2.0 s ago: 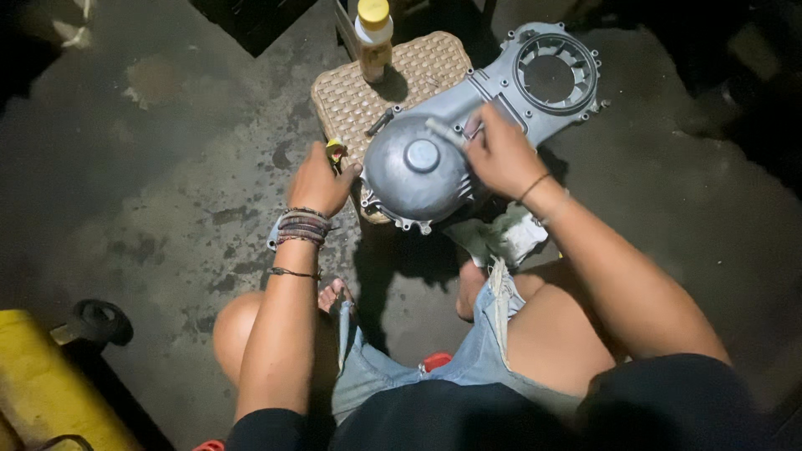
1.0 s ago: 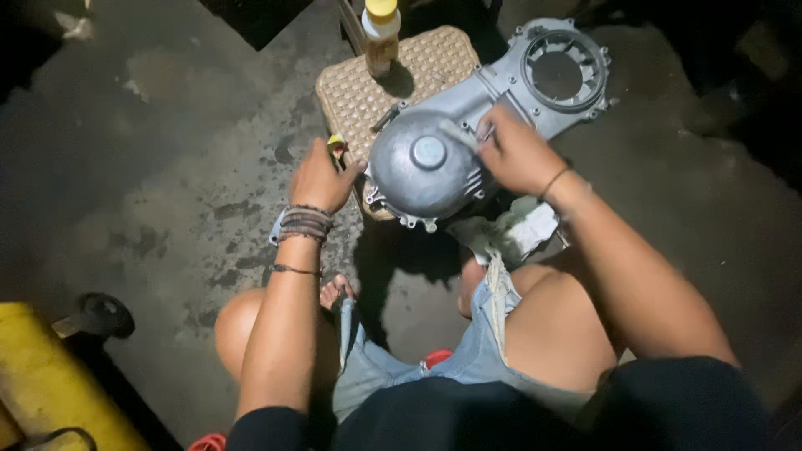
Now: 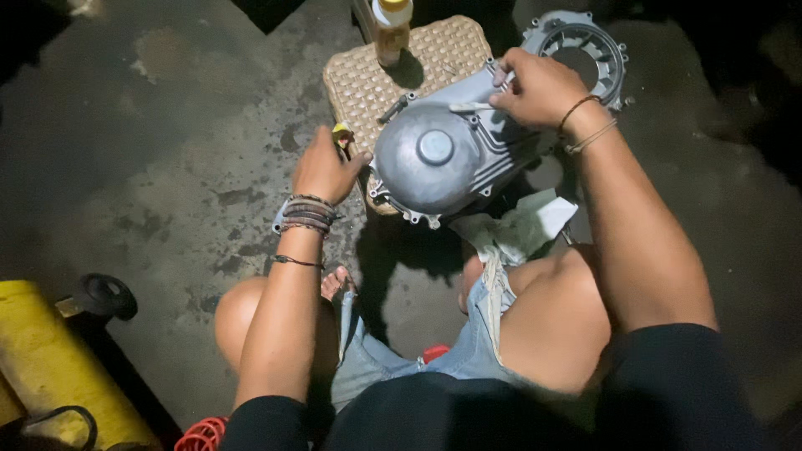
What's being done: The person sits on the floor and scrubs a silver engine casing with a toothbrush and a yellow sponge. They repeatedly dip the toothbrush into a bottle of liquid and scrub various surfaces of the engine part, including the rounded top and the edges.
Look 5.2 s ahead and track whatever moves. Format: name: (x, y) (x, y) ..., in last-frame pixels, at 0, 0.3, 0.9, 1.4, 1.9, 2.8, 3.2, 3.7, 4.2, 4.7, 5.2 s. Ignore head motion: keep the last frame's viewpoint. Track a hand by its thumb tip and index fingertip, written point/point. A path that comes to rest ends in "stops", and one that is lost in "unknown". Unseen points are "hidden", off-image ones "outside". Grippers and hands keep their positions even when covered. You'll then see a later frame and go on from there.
pale toothbrush: (479, 106) (476, 107) (471, 104) (473, 98) (466, 108) (480, 112) (477, 133) (484, 142) (473, 176) (458, 193) (469, 178)
right hand: (494, 100)/(501, 83) (492, 101)/(502, 86) (485, 91)/(491, 74) (488, 83)/(494, 69) (484, 94)/(486, 85) (492, 115)/(499, 99) (503, 149)/(501, 135) (498, 152)/(504, 139) (492, 183)/(497, 172) (473, 202)/(475, 179) (489, 185)/(494, 158)

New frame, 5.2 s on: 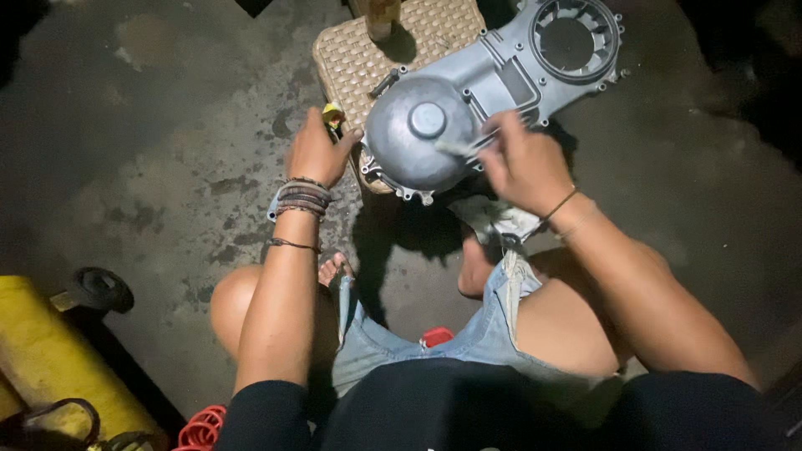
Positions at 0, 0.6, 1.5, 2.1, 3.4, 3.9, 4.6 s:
pale toothbrush: (464, 150) (470, 168) (460, 212) (458, 220) (453, 211) (494, 164) (439, 219)
small yellow paste packet: (332, 115) (332, 113) (335, 115) (336, 115) (398, 148) (413, 167) (423, 162)
left hand: (365, 132)/(331, 125) (359, 130)/(328, 122) (359, 128)/(331, 123) (358, 128)/(331, 125) (394, 172)/(405, 145) (407, 177)/(412, 176) (384, 172)/(397, 169)
right hand: (485, 157)/(489, 129) (486, 162)/(491, 147) (470, 208)/(447, 170) (484, 221)/(469, 169) (467, 211)/(455, 153) (506, 176)/(496, 130) (456, 215)/(443, 165)

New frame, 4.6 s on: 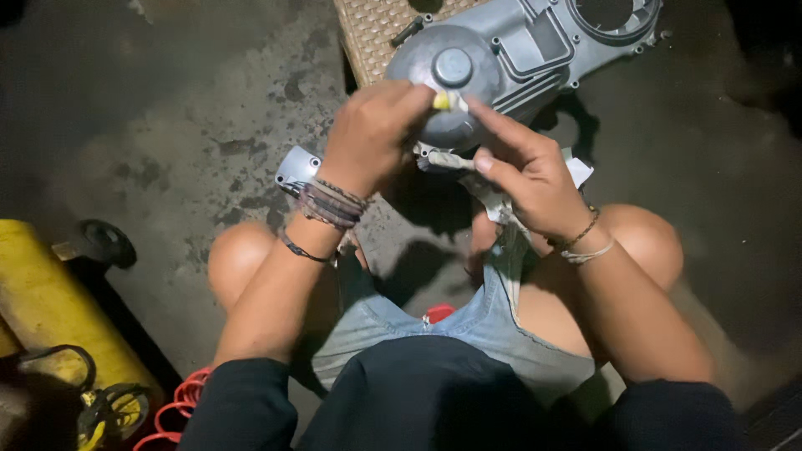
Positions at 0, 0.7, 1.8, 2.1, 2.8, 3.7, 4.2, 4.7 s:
pale toothbrush: (461, 163) hidden (596, 150) (489, 118) (468, 141) (500, 120) (499, 137) (493, 144)
small yellow paste packet: (447, 101) (358, 74) (356, 76) (346, 74) (348, 67) stops
left hand: (405, 112)/(419, 107) (389, 100)/(355, 83) (390, 107)/(350, 83) (391, 112)/(337, 74) stops
right hand: (480, 158)/(470, 102) (493, 136)/(426, 136) (526, 176)/(498, 139) (513, 119)/(518, 106) (489, 147)/(492, 131) (519, 127)/(532, 113) (517, 139)/(525, 126) (509, 144)/(517, 131)

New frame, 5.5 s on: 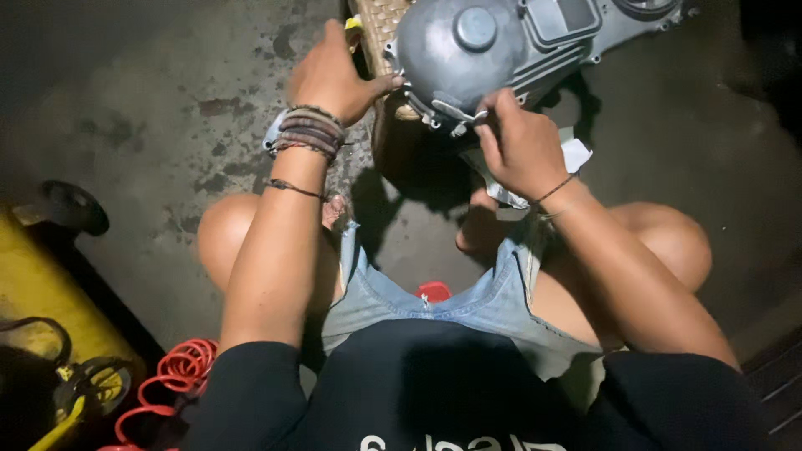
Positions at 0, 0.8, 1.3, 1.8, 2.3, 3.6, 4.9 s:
pale toothbrush: (461, 115) (455, 115) (464, 118) (473, 120) (481, 123) (484, 119) (454, 126)
small yellow paste packet: (353, 28) (351, 36) (346, 39) (342, 45) (343, 40) (341, 37) (350, 41)
right hand: (483, 130)/(488, 111) (496, 124)/(484, 79) (484, 82)/(464, 48) (446, 80)/(439, 44) (496, 125)/(516, 114) (502, 121)/(527, 121) (471, 115)/(442, 45)

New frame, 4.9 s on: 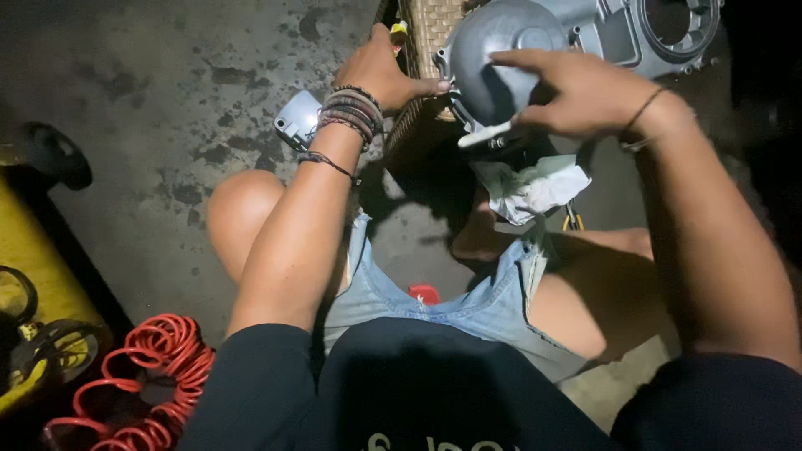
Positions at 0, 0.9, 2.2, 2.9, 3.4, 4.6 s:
pale toothbrush: (493, 132) hidden hidden hidden hidden (506, 84)
right hand: (514, 123)/(494, 52) (460, 83)/(482, 99) (501, 39)/(494, 45) (494, 26)/(486, 14) (472, 30)/(477, 39) (525, 94)/(506, 64)

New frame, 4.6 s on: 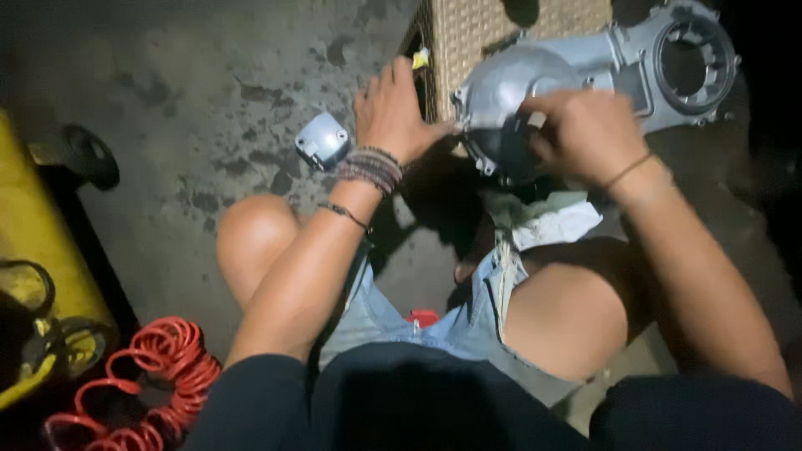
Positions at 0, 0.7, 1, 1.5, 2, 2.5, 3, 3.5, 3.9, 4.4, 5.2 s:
pale toothbrush: (520, 128) (522, 99) (526, 80) hidden hidden hidden hidden hidden hidden (508, 89) (510, 140)
small yellow paste packet: (420, 59) (436, 61) (440, 60) (436, 59) (434, 57) (433, 60) (434, 58) (428, 57) (429, 54) (425, 51) (415, 31)
left hand: (457, 125)/(410, 73) (453, 129)/(425, 69) (453, 133)/(428, 71) (461, 131)/(425, 79) (461, 131)/(422, 68) (463, 132)/(421, 75) (453, 129)/(422, 70) (460, 129)/(418, 76) (464, 128)/(417, 68) (458, 124)/(415, 63) (442, 105)/(403, 46)
right hand: (539, 138)/(521, 109) (548, 125)/(542, 112) (552, 112)/(550, 93) (523, 68)/(525, 54) (484, 76)/(493, 73) (487, 75)/(502, 72) (485, 72)/(490, 86) (483, 70)/(490, 67) (527, 32)/(512, 34) (532, 70)/(526, 70) (537, 128)/(530, 137)

